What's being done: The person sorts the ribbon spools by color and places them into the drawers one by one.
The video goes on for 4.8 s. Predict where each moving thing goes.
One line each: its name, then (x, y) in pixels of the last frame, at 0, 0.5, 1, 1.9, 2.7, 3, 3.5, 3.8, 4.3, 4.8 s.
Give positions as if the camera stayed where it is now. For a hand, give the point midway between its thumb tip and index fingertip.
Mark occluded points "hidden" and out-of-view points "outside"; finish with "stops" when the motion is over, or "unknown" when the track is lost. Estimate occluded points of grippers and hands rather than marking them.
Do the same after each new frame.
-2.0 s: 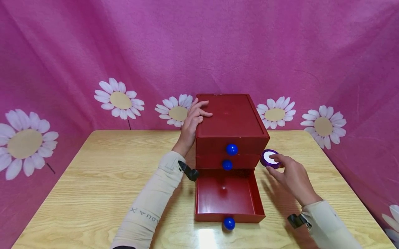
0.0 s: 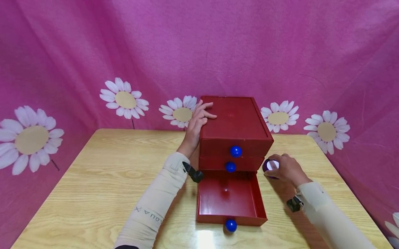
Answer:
purple ribbon spool with white center: (271, 167) (270, 179) (270, 184) (273, 184) (259, 185) (250, 187) (238, 188) (235, 189) (231, 191) (229, 191)
right hand: (266, 165) (265, 176) (266, 182) (267, 181) (252, 183) (244, 185) (234, 185) (231, 187) (227, 189) (226, 189)

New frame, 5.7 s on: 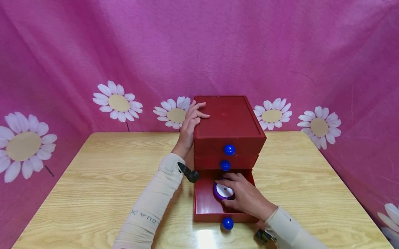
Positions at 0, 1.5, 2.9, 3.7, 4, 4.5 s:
right hand: (221, 189) (224, 192) (225, 228) (223, 226) (223, 224) (224, 217)

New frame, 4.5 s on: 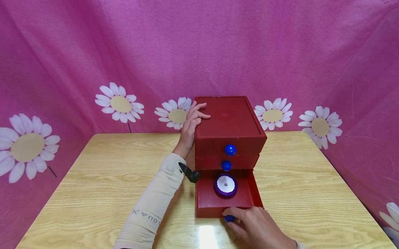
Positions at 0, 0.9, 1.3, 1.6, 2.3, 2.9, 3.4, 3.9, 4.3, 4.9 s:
purple ribbon spool with white center: (226, 185) (225, 179) (224, 177) (224, 175) hidden hidden hidden hidden hidden hidden
red plastic drawer with blue knob: (229, 197) (229, 191) (228, 188) (228, 187) (226, 182) (226, 180) (225, 179) stops
right hand: (225, 217) (227, 206) (228, 200) (227, 197) (225, 189) (225, 186) (224, 183) (223, 181) stops

